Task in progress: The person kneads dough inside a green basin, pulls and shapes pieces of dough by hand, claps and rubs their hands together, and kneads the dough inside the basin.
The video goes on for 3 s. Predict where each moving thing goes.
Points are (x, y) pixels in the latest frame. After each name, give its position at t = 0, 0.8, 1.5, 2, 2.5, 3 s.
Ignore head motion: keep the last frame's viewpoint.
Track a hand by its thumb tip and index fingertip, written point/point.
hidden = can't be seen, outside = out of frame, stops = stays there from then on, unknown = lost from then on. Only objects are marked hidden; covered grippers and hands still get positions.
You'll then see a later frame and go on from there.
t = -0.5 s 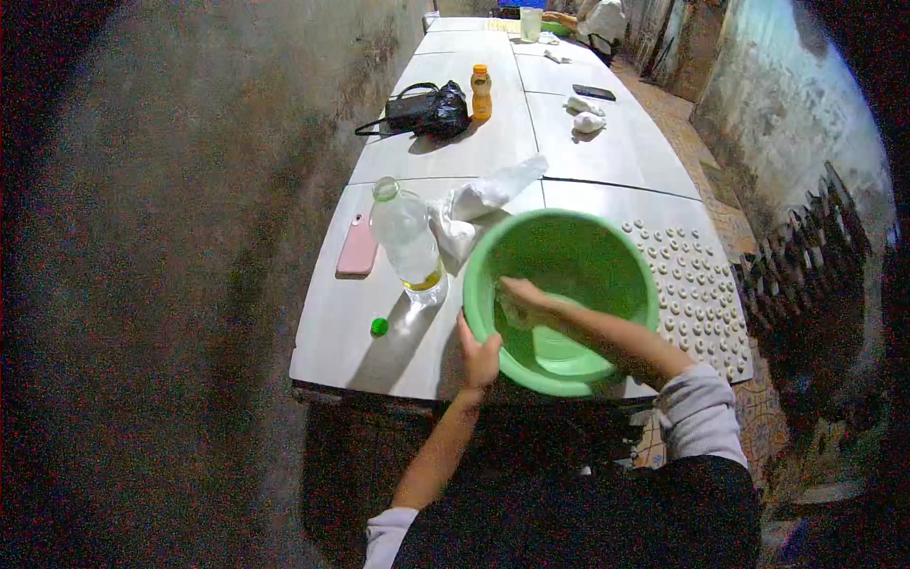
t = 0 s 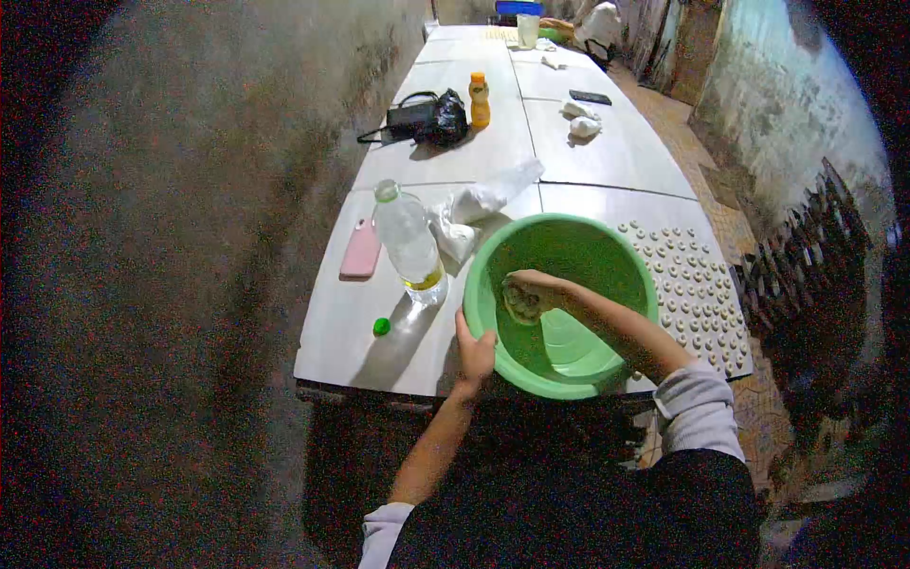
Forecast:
right hand: (503, 273)/(505, 286) (496, 293)/(497, 298) (512, 297)/(512, 282) (511, 289)/(528, 304) (491, 296)/(506, 306) (507, 293)/(507, 296)

